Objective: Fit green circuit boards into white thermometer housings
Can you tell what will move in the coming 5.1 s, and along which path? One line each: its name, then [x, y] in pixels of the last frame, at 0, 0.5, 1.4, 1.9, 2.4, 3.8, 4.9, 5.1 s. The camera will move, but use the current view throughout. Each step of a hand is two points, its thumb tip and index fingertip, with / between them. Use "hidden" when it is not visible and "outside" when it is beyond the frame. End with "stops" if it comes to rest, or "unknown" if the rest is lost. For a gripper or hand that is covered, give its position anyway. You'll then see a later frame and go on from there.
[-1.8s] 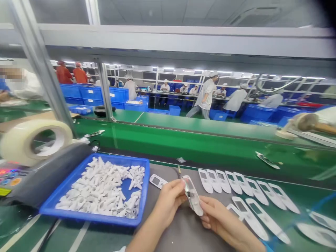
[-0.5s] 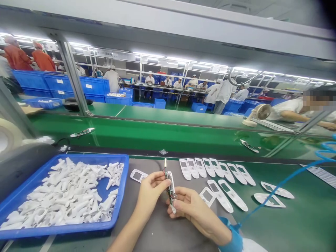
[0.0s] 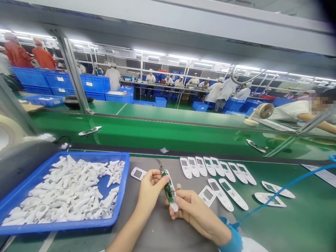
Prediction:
white thermometer housing: [171, 190] [170, 192] [161, 188] [161, 194] [162, 199] [178, 200] stops
green circuit board: [169, 190] [169, 190] [161, 186] hidden hidden [179, 197] stops
white plastic probe tip: hidden hidden hidden hidden [113, 167] [189, 180] [184, 182] [184, 182]
white thermometer housing: [140, 174] [142, 185] [144, 186] stops
left hand: [169, 176]/[163, 175] [168, 172]/[169, 180] [166, 176]/[165, 174] unknown
right hand: [173, 197]/[168, 205] [177, 190]/[170, 199] [181, 178]/[179, 185] unknown

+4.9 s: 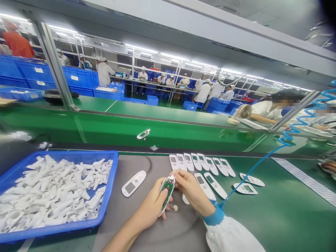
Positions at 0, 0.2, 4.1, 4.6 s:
right hand: [174, 172]/[171, 179] [174, 172]/[172, 177] outside unknown

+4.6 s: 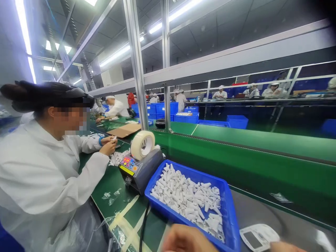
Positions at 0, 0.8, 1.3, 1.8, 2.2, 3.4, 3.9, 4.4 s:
white plastic probe tip: hidden [333, 226] [335, 226] outside outside hidden hidden [298, 237]
right hand: [144, 251]/[153, 246] outside outside outside outside unknown

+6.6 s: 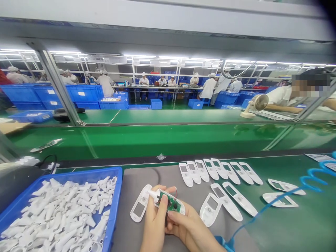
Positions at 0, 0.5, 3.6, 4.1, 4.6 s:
white thermometer housing: [171, 204] [172, 205] hidden hidden [215, 142]
green circuit board: [171, 204] [172, 204] hidden hidden [215, 142]

